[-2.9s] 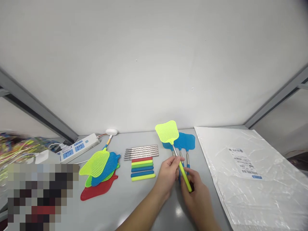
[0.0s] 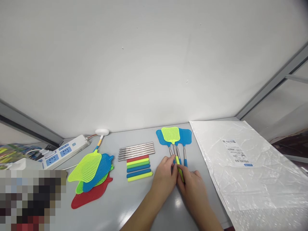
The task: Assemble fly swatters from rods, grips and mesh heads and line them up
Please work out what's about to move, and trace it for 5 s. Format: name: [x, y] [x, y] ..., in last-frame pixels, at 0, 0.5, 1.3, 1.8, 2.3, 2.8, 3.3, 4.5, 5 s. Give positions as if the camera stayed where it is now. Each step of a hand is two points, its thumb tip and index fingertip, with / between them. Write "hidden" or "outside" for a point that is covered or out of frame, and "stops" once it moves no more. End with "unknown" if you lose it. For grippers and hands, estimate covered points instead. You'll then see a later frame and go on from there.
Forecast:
lime green fly swatter: [176, 151] [175, 151] [175, 153] [176, 154] [176, 154] [175, 154] [175, 156] [168, 164] [168, 164]
lime green handle grip: [140, 176] [140, 176] [140, 176] [140, 176] [140, 176] [140, 176] [140, 176] [150, 192] [132, 195]
telescopic metal rod: [136, 145] [136, 145] [136, 145] [136, 145] [136, 145] [136, 145] [136, 145] [135, 148] [138, 136]
left hand: [176, 163]/[177, 155] [176, 163]/[177, 155] [175, 167]/[178, 159] [175, 167]/[177, 159] [175, 166]/[177, 159] [175, 166]/[178, 159] [168, 173]/[173, 167] [139, 210]/[135, 204] [126, 209]/[124, 210]
right hand: [180, 173]/[177, 169] [180, 173]/[176, 169] [179, 177]/[177, 171] [179, 178]/[176, 172] [179, 177]/[175, 172] [180, 177]/[176, 172] [177, 180]/[178, 173] [129, 151]/[130, 152] [128, 136]/[124, 136]

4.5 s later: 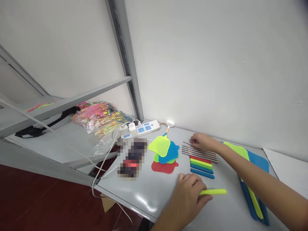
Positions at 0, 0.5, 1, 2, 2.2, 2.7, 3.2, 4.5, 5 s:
lime green handle grip: [212, 192] [197, 184] [200, 185] [199, 189] hidden hidden hidden hidden hidden
telescopic metal rod: [195, 144] [227, 136] [235, 175] [213, 183] [207, 185] [213, 188] [214, 185] [217, 211] [220, 211]
left hand: [212, 200]/[207, 193] [210, 191]/[203, 191] [210, 192]/[211, 187] [204, 191]/[211, 192] [201, 192]/[209, 192] [207, 192]/[213, 195] [208, 193]/[215, 196] [169, 139]/[163, 133] [170, 136]/[166, 135]
right hand: [193, 144]/[193, 146] [227, 132]/[224, 131] [233, 164]/[234, 168] [208, 165]/[209, 184] [202, 168]/[205, 185] [208, 175]/[209, 191] [210, 185]/[204, 181] [216, 210]/[212, 201] unknown

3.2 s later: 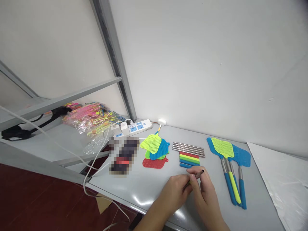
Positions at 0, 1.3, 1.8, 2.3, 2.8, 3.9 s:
telescopic metal rod: [197, 176] [199, 199] [202, 199] [204, 199] [207, 199] [232, 196]
lime green mesh swatter head: [151, 143] [151, 143] [148, 142] [148, 143] [166, 180] [192, 197]
left hand: [193, 183]/[199, 186] [160, 137]/[154, 131] [160, 134]/[157, 133] [159, 135]/[158, 136] [181, 158]/[178, 161] [225, 190]/[222, 196]
right hand: [192, 175]/[188, 172] [198, 198]/[194, 190] unknown

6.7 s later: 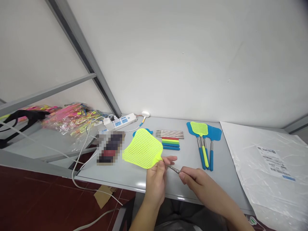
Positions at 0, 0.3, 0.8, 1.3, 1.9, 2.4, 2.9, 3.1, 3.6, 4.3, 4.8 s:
lime green handle grip: hidden hidden [234, 188] [236, 183] [272, 188] [269, 182] [258, 174] [254, 172] [243, 172] [219, 171] [233, 173]
telescopic metal rod: [175, 169] [180, 166] [171, 157] [164, 153] [169, 150] [169, 147] [162, 143] [160, 142] [156, 145] [155, 149] [169, 156]
lime green mesh swatter head: [143, 149] [150, 150] [127, 136] [111, 130] [100, 121] [102, 119] [95, 115] [95, 116] [85, 119] [86, 119] [106, 137]
left hand: [163, 160]/[171, 165] [170, 160]/[176, 163] [147, 144]/[153, 146] [151, 144]/[156, 148] [126, 129]/[130, 133] [152, 138]/[159, 141] [131, 131]/[138, 133] [131, 132]/[139, 131] [172, 147]/[178, 149] [184, 153]/[192, 150] [118, 142]/[130, 140]
right hand: [181, 173]/[189, 186] [181, 171]/[178, 173] [190, 168]/[193, 174] [191, 167]/[194, 172] [219, 172]/[222, 176] [220, 169]/[220, 169] [240, 171]/[240, 171] [247, 172]/[246, 169] [239, 173]/[236, 169] [217, 173]/[213, 169] [230, 176]/[225, 171]

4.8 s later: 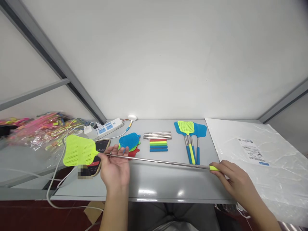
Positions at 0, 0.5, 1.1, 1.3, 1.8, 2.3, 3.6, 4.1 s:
lime green handle grip: [217, 169] [211, 171] [202, 172] [190, 174] [188, 171] hidden [196, 157] [196, 157]
telescopic metal rod: [154, 161] [183, 164] [182, 165] [178, 167] [178, 158] [199, 140] [193, 139] [193, 139]
lime green mesh swatter head: [80, 151] [140, 153] [147, 153] [150, 151] [161, 136] [196, 127] [194, 127] [193, 127]
left hand: [98, 153]/[112, 149] [160, 155]/[171, 156] [146, 153]/[141, 146] [152, 153]/[147, 144] [169, 142]/[170, 139] [190, 161]/[193, 155] [193, 166]/[193, 153] [193, 163]/[196, 152]
right hand: [214, 171]/[210, 167] [211, 174]/[206, 169] [199, 175]/[194, 170] [186, 174]/[183, 178] [183, 168]/[181, 164] [203, 144]/[202, 142] [197, 142]/[197, 140] [196, 143]/[195, 138]

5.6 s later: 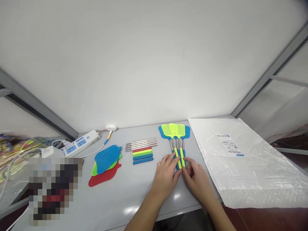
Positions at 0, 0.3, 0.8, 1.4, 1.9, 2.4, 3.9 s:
telescopic metal rod: [141, 141] [141, 141] [141, 141] [141, 141] [141, 141] [142, 142] outside
blue handle grip: [143, 161] [143, 161] [143, 161] [143, 161] [143, 161] [143, 161] [124, 185]
left hand: [179, 170]/[182, 158] [179, 170]/[182, 159] [178, 170]/[182, 159] [148, 170]/[150, 161] [111, 174]/[113, 163] [112, 174]/[116, 166] [126, 192]/[123, 183]
right hand: [184, 168]/[183, 161] [184, 168]/[180, 164] [184, 167]/[178, 164] [173, 177]/[169, 171] [141, 150]/[142, 153] [137, 142]/[138, 143] outside

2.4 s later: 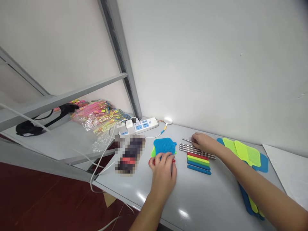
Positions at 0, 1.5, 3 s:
telescopic metal rod: [195, 143] outside [258, 193]
blue handle grip: [199, 169] [194, 184] [206, 193]
left hand: [173, 163]/[176, 157] [202, 196]/[199, 184] [210, 202]/[215, 202]

